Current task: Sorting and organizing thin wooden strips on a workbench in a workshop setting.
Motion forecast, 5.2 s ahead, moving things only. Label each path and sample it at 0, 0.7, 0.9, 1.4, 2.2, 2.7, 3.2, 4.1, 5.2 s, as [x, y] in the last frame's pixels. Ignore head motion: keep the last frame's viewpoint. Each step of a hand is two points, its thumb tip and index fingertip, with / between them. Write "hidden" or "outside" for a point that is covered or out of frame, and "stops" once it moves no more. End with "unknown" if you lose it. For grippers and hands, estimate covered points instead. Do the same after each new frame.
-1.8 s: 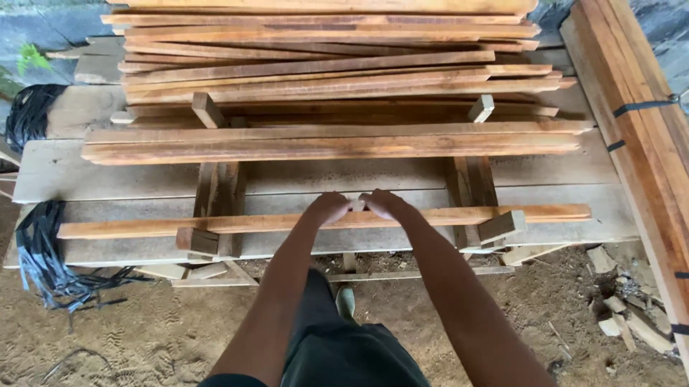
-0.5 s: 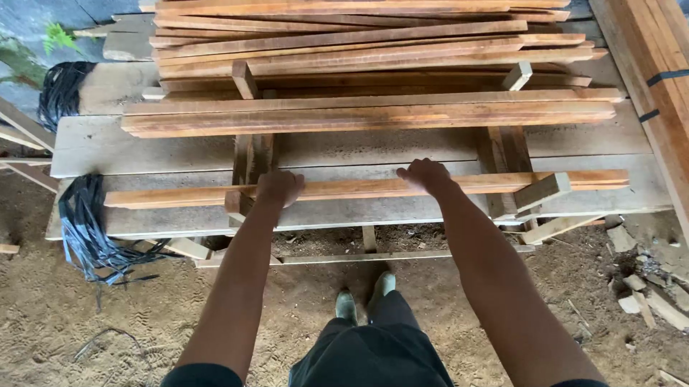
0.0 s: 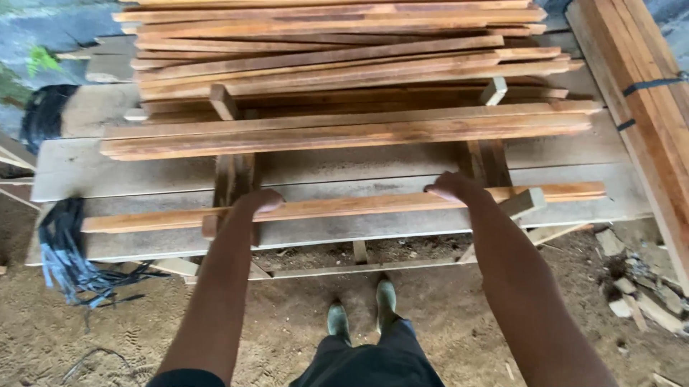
stack of thin wooden strips: [349, 135] [349, 135] [349, 135] [349, 135] [349, 135] [349, 135] [349, 135] [349, 135] [367, 146]
left hand: [278, 201]/[274, 202] [277, 206]/[279, 209] [277, 214]/[282, 207] [296, 208]/[303, 206] [297, 192]/[295, 192] [300, 189]/[297, 191] [299, 189]/[300, 187] [296, 183]/[294, 184] [290, 156]/[284, 169]
right hand: [428, 193]/[435, 197] [404, 199]/[408, 200] [395, 201]/[405, 199] [412, 192]/[422, 193] [417, 179]/[425, 185] [420, 174]/[427, 185] [418, 174]/[427, 184] [427, 168]/[431, 176] [455, 144]/[446, 153]

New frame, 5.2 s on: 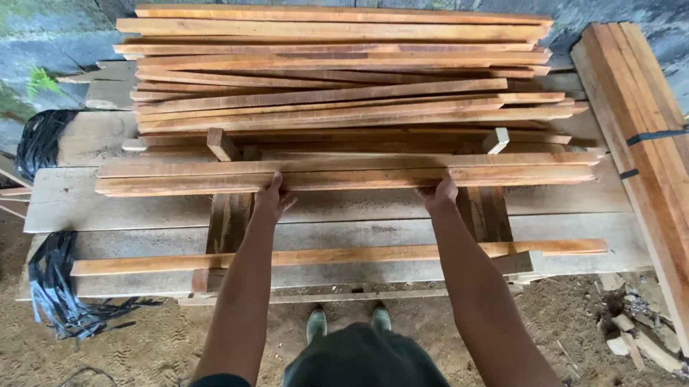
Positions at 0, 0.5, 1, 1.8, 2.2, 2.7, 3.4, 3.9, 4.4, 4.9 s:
stack of thin wooden strips: [349, 180] [344, 182] [342, 182] [343, 184] [342, 184] [339, 183] [339, 181] [332, 175] [329, 170] [329, 177]
left hand: [279, 172]/[273, 183] [275, 175]/[271, 187] [276, 175]/[262, 185] [277, 200]/[272, 191] [275, 204]/[276, 189] [282, 201]/[274, 190] [300, 198]/[283, 187] [288, 187]/[278, 188] stops
right hand: [448, 166]/[440, 174] [449, 167]/[445, 179] [444, 168]/[442, 182] [420, 196]/[418, 173] [420, 201]/[421, 187] [421, 197]/[423, 185] [403, 202]/[413, 181] [393, 179]/[407, 177] stops

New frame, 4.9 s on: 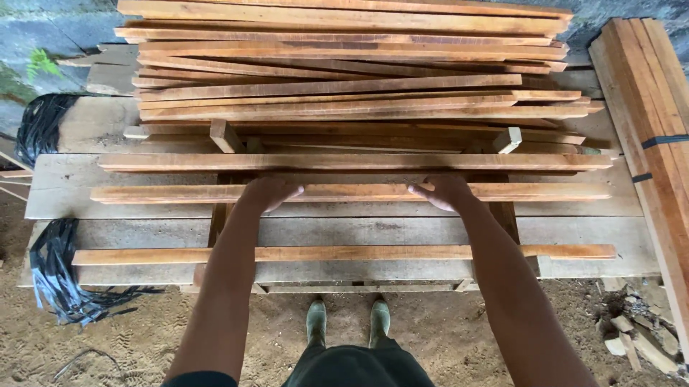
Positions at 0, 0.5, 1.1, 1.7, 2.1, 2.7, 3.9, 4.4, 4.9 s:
stack of thin wooden strips: [351, 192] [352, 204] [349, 225] [351, 229] [354, 228] [352, 227] [353, 227] [356, 231] [349, 229]
left hand: [304, 189]/[291, 192] [301, 206]/[285, 206] [298, 227]/[284, 225] [304, 235]/[286, 228] [366, 258]/[348, 221] [317, 254]/[309, 222] [305, 243]/[290, 228] [344, 226]/[334, 232] [327, 214]/[324, 225]
right hand: [412, 189]/[424, 188] [413, 199]/[425, 196] [413, 223]/[425, 220] [418, 235]/[429, 228] [384, 258]/[397, 224] [423, 249]/[432, 220] [433, 245]/[445, 226] [382, 226]/[397, 237] [391, 213]/[403, 227]

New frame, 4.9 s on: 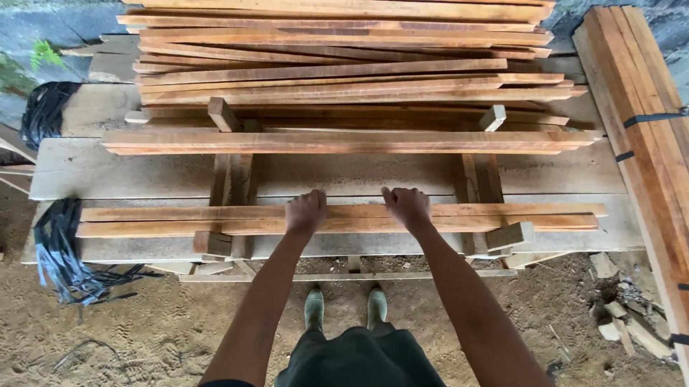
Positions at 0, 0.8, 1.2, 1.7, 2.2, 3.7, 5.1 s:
left hand: [320, 195]/[317, 207] [287, 205]/[284, 208] [297, 202]/[290, 203] [296, 147]/[294, 133] [289, 162]/[288, 147] [301, 127]/[276, 149] [284, 129]/[275, 144]
right hand: [382, 194]/[394, 208] [391, 197]/[393, 201] [382, 198]/[389, 197] [410, 144]/[411, 129] [401, 156]/[408, 146] [377, 129]/[403, 148] [394, 131]/[406, 146]

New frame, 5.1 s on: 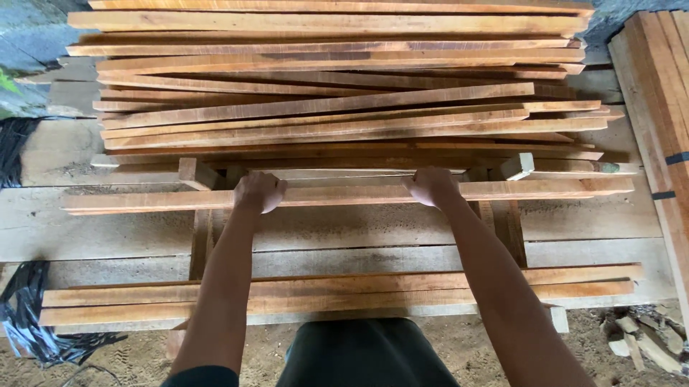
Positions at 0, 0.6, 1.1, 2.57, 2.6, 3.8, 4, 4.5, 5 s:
stack of thin wooden strips: [349, 196] [349, 195] [347, 195] [347, 191] [348, 193] [353, 220] [355, 223] [356, 231] [355, 243]
left hand: [280, 185]/[270, 199] [279, 183]/[270, 200] [276, 185]/[270, 201] [272, 186]/[270, 194] [272, 185]/[270, 192] [286, 212]/[273, 220] [287, 216]/[277, 226] [288, 224]/[278, 234] [284, 239]/[279, 241]
right hand: [409, 186]/[422, 201] [409, 187]/[422, 202] [409, 185]/[422, 201] [412, 185]/[423, 199] [412, 185]/[423, 199] [415, 207]/[431, 220] [419, 211]/[433, 225] [420, 216]/[434, 234] [419, 235]/[435, 245]

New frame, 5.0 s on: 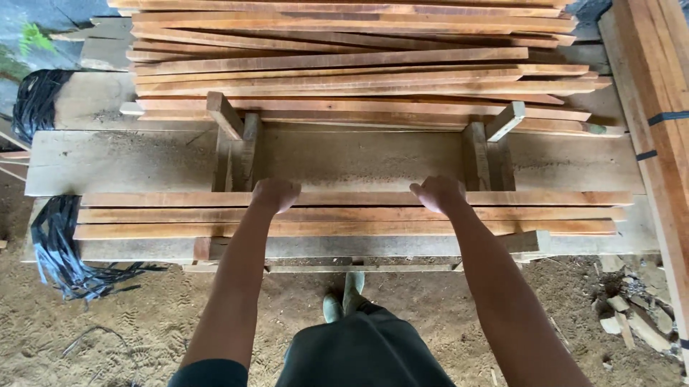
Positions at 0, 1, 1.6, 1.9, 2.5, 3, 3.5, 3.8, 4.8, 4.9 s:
left hand: [291, 192]/[286, 197] [300, 203]/[296, 196] [334, 246]/[318, 200] [334, 249]/[318, 201] [336, 243]/[319, 198] [288, 245]/[274, 198] [289, 242]/[275, 201] [290, 244]/[276, 200] stops
right hand: [413, 189]/[428, 202] [421, 203]/[426, 203] [416, 216]/[421, 199] [406, 223]/[422, 202] [412, 237]/[417, 195] [440, 241]/[453, 196] stops

